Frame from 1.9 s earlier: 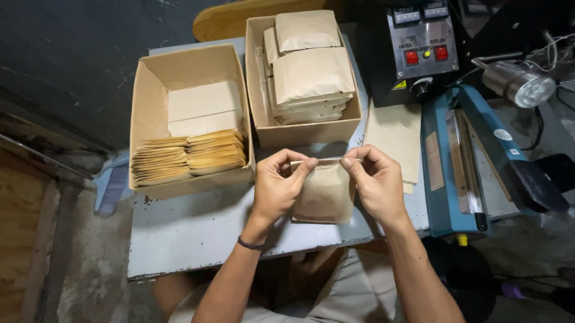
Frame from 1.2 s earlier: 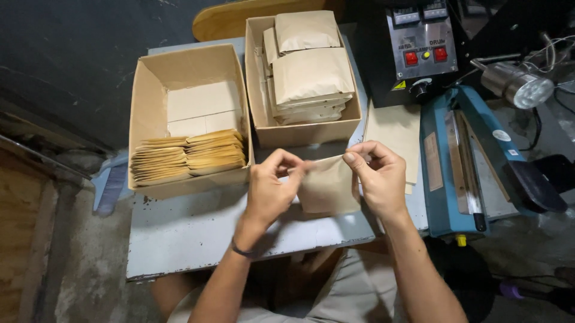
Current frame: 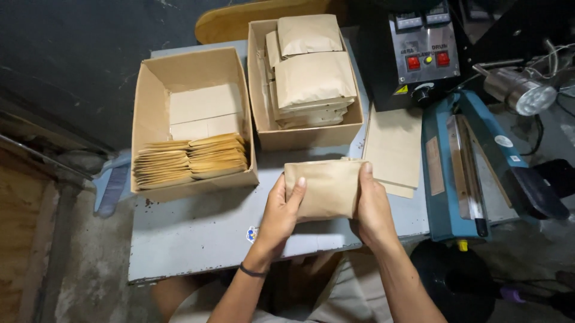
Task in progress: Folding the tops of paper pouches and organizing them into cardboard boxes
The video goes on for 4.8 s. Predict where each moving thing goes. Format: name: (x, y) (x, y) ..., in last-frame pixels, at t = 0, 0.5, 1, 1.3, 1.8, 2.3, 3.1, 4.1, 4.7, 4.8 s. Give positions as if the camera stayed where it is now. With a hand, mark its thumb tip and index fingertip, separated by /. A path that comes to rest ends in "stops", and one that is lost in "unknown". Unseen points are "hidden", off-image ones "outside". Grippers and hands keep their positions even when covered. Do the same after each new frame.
filled folded brown paper pouch: (325, 189) (322, 189) (323, 116) (320, 73) (314, 65) stops
left hand: (303, 178)/(308, 170) (293, 163)/(300, 178) (283, 84)/(283, 95) (282, 45)/(285, 56) (283, 46)/(283, 40) (313, 58)/(298, 42) (303, 58)/(299, 39) (319, 170)/(324, 156) (314, 171)/(317, 159) (315, 171)/(316, 160)
right hand: (368, 157)/(337, 173) (358, 152)/(338, 169) (363, 74)/(352, 76) (357, 42)/(358, 33) (347, 42)/(344, 35) (322, 56)/(329, 34) (336, 50)/(332, 34) (357, 179)/(379, 150) (360, 182)/(373, 165) (360, 182)/(373, 165)

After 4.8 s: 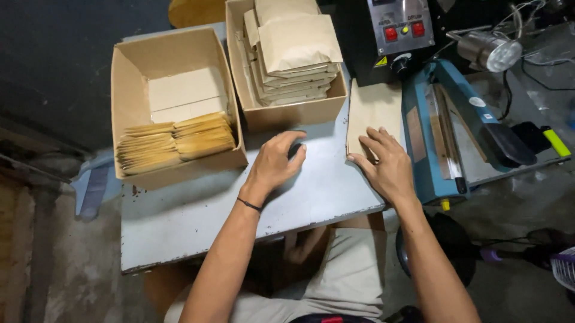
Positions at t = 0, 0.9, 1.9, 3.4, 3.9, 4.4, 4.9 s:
flat brown paper pouch: (375, 117) (373, 122) (314, 169) (304, 167) stops
bunch of yellow sachets: hidden hidden hidden hidden (198, 119) (195, 106) (193, 102)
left hand: (304, 148)/(305, 137) (306, 148)/(309, 138) (304, 190)/(297, 165) (187, 116)/(189, 97) (182, 118)/(191, 103) (175, 107)/(179, 103) (177, 115)/(179, 102)
right hand: (348, 157)/(360, 139) (367, 148)/(366, 148) (321, 176)/(315, 160) (223, 113)/(206, 103) (223, 113)/(206, 102) (221, 106)/(214, 94) (219, 108)/(205, 100)

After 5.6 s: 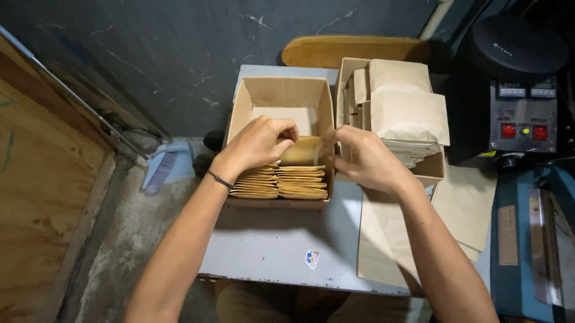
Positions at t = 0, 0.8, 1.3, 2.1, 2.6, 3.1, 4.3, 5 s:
bunch of yellow sachets: (303, 151) (304, 155) (305, 155) (305, 158) (304, 159) (305, 157) (372, 165) (388, 227)
left hand: (291, 144)/(295, 142) (295, 148)/(303, 137) (288, 149)/(297, 152) (293, 155)/(302, 143) (292, 155)/(304, 131) (309, 154)/(305, 149) (392, 182)/(365, 146) (381, 245)/(382, 215)
right hand: (330, 161)/(325, 150) (328, 157)/(328, 153) (326, 173)/(320, 169) (327, 158)/(325, 153) (316, 171)/(317, 169) (325, 156)/(329, 154) (433, 177)/(408, 155) (393, 244)/(402, 217)

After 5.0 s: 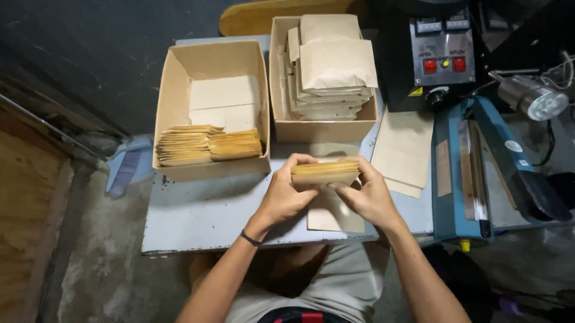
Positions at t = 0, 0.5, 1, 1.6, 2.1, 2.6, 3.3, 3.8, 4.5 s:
left hand: (319, 190)/(317, 162) (316, 194)/(305, 165) (317, 194)/(316, 169) (318, 193)/(316, 165) (319, 192)/(318, 175) (320, 192)/(318, 172) (316, 195)/(305, 156) (325, 196)/(307, 148) (328, 168)/(324, 175)
right hand: (331, 187)/(337, 161) (337, 192)/(343, 164) (337, 189)/(343, 158) (335, 189)/(337, 168) (336, 188)/(338, 167) (339, 189)/(340, 173) (338, 191)/(357, 147) (340, 179)/(366, 146) (341, 163)/(337, 160)

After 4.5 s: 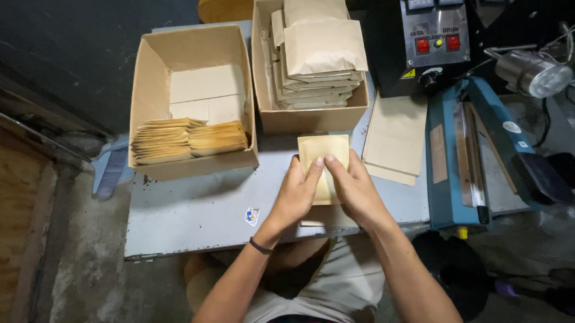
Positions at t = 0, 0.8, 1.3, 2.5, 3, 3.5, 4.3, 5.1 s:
flat brown paper pouch: (325, 209) (325, 209) (326, 184) (324, 176) (333, 181) (328, 178) (329, 176) (344, 181)
bunch of yellow sachets: (324, 168) (362, 166) (367, 168) (364, 239) (365, 243) stops
left hand: (319, 157)/(316, 165) (323, 242)/(324, 202) (329, 236)/(321, 213) (327, 205)/(327, 206) (339, 207)/(341, 209) (334, 205)/(335, 201) (347, 203)/(346, 207) (320, 198)/(283, 172)
right hand: (333, 152)/(329, 149) (366, 158)/(360, 158) (371, 163)/(365, 161) (359, 232)/(357, 223) (364, 246)/(388, 201) (363, 241)/(387, 187) (365, 235)/(380, 187) (364, 228)/(370, 192)

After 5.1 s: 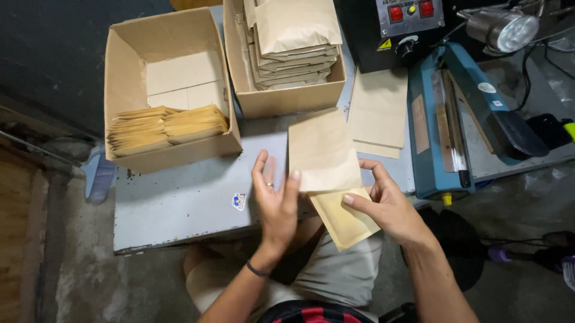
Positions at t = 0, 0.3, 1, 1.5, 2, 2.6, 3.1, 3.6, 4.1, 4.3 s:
flat brown paper pouch: (323, 153) (314, 159) (309, 153) (304, 150) (293, 123) (298, 142) (314, 138) (317, 128) (297, 138) (297, 136)
bunch of yellow sachets: (347, 215) (341, 219) (338, 208) (335, 204) (331, 198) (344, 207) (349, 201) (346, 193) (346, 199) (343, 197)
left hand: (300, 172)/(264, 152) (299, 153)/(314, 155) (298, 151)/(312, 161) (321, 167)/(318, 168) (322, 179)/(321, 169) (265, 130)/(292, 114) (295, 111)/(308, 109) (301, 107)/(313, 104) (291, 144)/(315, 113) (294, 149)/(317, 115)
right hand: (349, 200)/(353, 166) (340, 204)/(342, 167) (338, 192)/(360, 149) (336, 187)/(358, 147) (332, 178)/(330, 155) (339, 185)/(334, 172) (345, 179)/(343, 168) (347, 171)/(344, 162) (345, 176)/(348, 158) (344, 175)/(353, 157)

